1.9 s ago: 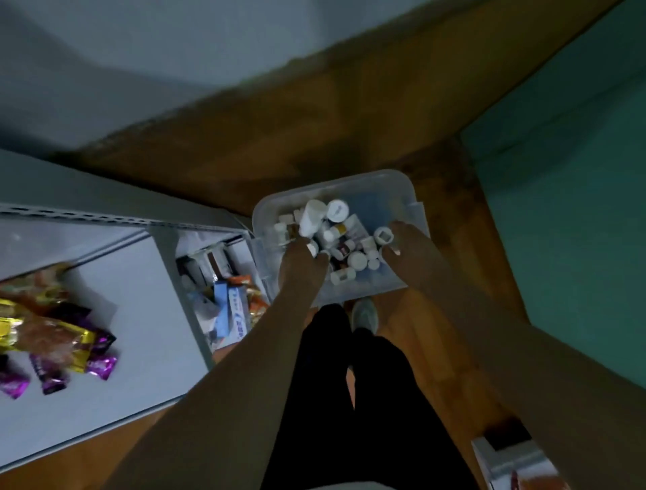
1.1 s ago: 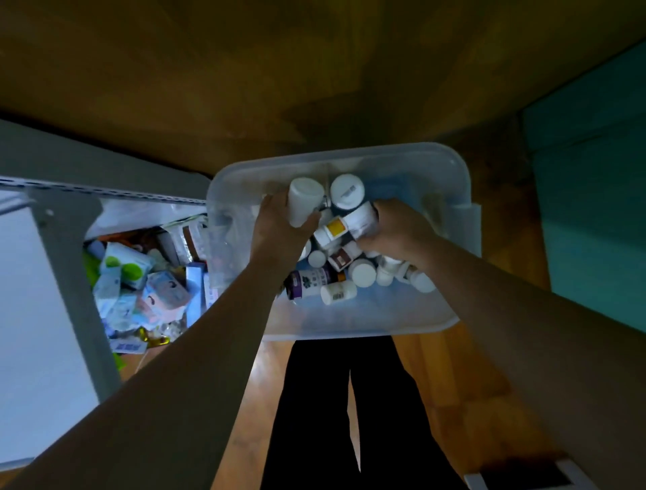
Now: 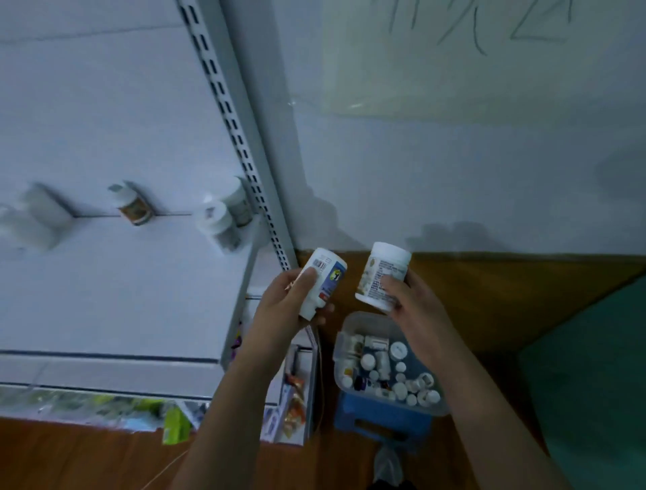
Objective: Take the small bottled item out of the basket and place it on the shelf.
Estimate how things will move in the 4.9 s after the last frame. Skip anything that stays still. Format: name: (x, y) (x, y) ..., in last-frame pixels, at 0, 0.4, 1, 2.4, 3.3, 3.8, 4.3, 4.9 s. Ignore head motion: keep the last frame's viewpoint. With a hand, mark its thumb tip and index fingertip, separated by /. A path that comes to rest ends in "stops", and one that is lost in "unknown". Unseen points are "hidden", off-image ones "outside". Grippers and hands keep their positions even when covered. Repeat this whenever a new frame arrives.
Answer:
white bottle with blue label: (322, 282) (130, 329) (65, 292) (20, 256) outside stops
wide white jar: (384, 275) (224, 289) (138, 224) (188, 207) stops
left hand: (313, 273)/(320, 278) (116, 340)/(121, 329) (67, 288)/(48, 282) outside outside outside (219, 404)/(238, 361) (379, 410)/(380, 385)
right hand: (380, 282)/(377, 266) (202, 310)/(224, 268) (116, 245)/(141, 194) outside/(18, 253) outside/(10, 240) outside (225, 317)/(267, 263) (487, 360)/(503, 334)

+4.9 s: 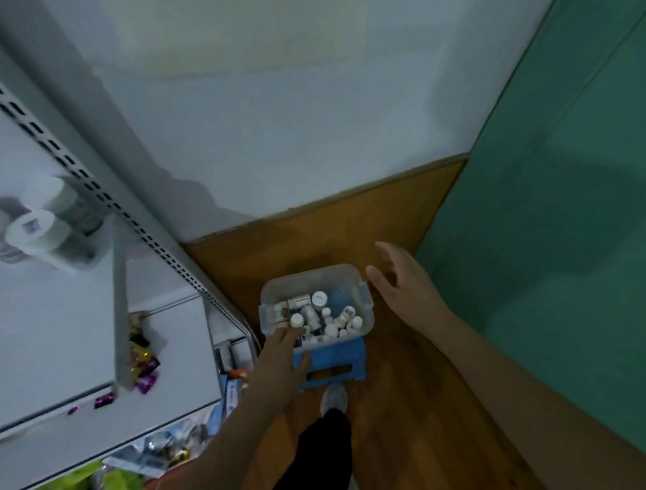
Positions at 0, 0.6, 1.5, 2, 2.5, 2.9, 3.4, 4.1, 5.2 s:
white bottle with green label: (297, 321) (297, 321) (297, 314) (284, 266) (188, 258) outside outside outside outside
wide white jar: (319, 300) (319, 300) (323, 288) (311, 236) (244, 214) (13, 357) outside outside outside
left hand: (307, 348)/(303, 329) (297, 324)/(290, 322) (302, 320)/(293, 306) (285, 265)/(275, 264) (173, 241)/(165, 247) outside unknown
right hand: (367, 264)/(376, 241) (339, 285)/(344, 273) (323, 298)/(325, 282) (317, 246)/(314, 236) (259, 229)/(240, 218) (30, 404)/outside outside outside outside

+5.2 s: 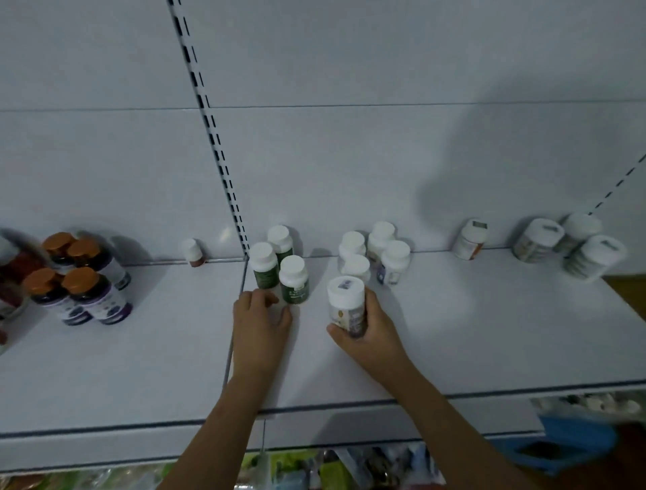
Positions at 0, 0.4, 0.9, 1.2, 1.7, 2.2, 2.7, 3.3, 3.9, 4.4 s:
wide white jar: (346, 305) (480, 303) (603, 264) (559, 267) (565, 268) stops
left hand: (285, 311)/(275, 304) (383, 348)/(389, 343) (498, 315)/(481, 289) (497, 316)/(482, 290) (540, 342)/(528, 318) outside outside (631, 377)/(606, 369) (555, 366)/(544, 357) (530, 371)/(526, 361)
right hand: (331, 327)/(345, 290) (453, 315)/(478, 295) (568, 270)/(602, 257) (539, 294)/(562, 284) outside outside outside outside (592, 377)/(587, 370) (546, 379)/(549, 377)

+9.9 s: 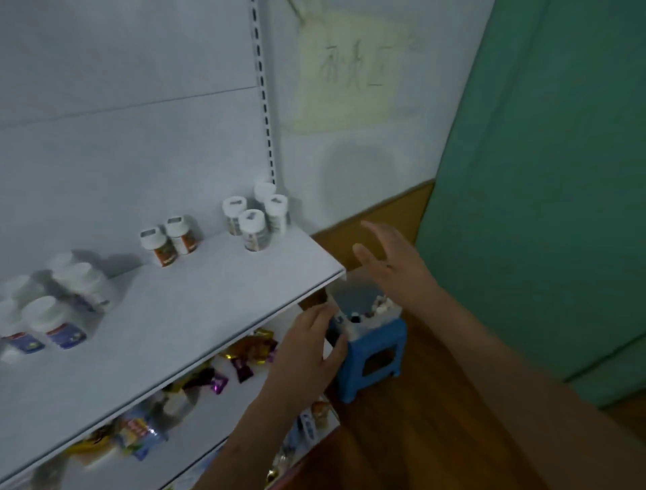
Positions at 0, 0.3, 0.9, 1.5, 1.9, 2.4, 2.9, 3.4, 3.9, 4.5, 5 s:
white bottle with blue label: hidden hidden hidden hidden hidden (346, 318) (352, 318) (362, 287) (361, 219) (334, 271) (226, 360)
small white bottle with orange label: hidden hidden hidden (386, 294) (386, 294) (384, 303) (380, 300) (379, 273) (379, 195) (338, 205) (256, 258)
left hand: (346, 331)/(338, 303) (432, 295)/(420, 276) (399, 272)/(390, 266) (368, 296)/(359, 302) (358, 308)/(350, 315) (351, 316)/(343, 324) (353, 310)/(344, 317) (364, 287)/(352, 287) (353, 211)/(358, 212) (320, 249)/(319, 248) (214, 328)/(208, 334)
right hand: (354, 244)/(363, 221) (463, 224)/(465, 206) (427, 205)/(426, 195) (395, 257)/(397, 257) (386, 284)/(379, 281) (388, 305)/(378, 304) (381, 305)/(377, 303) (379, 280)/(375, 273) (371, 192)/(364, 200) (327, 193)/(311, 203) (240, 247)/(232, 247)

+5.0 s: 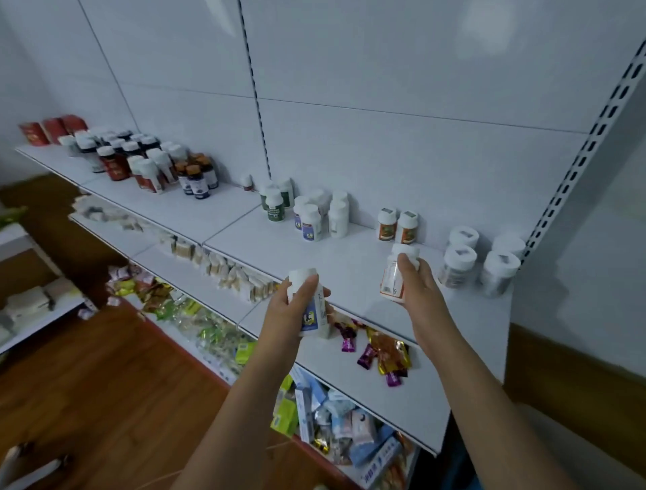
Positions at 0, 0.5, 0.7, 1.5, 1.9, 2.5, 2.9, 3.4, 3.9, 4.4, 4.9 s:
white bottle with blue label: (308, 302) (301, 243) (300, 243) (288, 222) (291, 221) (291, 221) hidden hidden hidden hidden hidden
small white bottle with orange label: (400, 273) (378, 233) (382, 239) (379, 238) (379, 238) (379, 238) (379, 238) hidden hidden hidden hidden
left hand: (315, 276)/(320, 282) (313, 244)/(309, 233) (311, 250)/(308, 234) (291, 236)/(292, 221) (283, 248)/(285, 229) (390, 349)/(416, 319) outside/(637, 454) outside (617, 473)/(607, 461) (546, 484)/(523, 475) (540, 489)/(525, 482)
right hand: (400, 256)/(398, 253) (366, 241)/(385, 226) (372, 260)/(391, 250) (341, 272)/(351, 264) (352, 251)/(369, 246) (486, 275)/(544, 270) outside outside outside outside outside

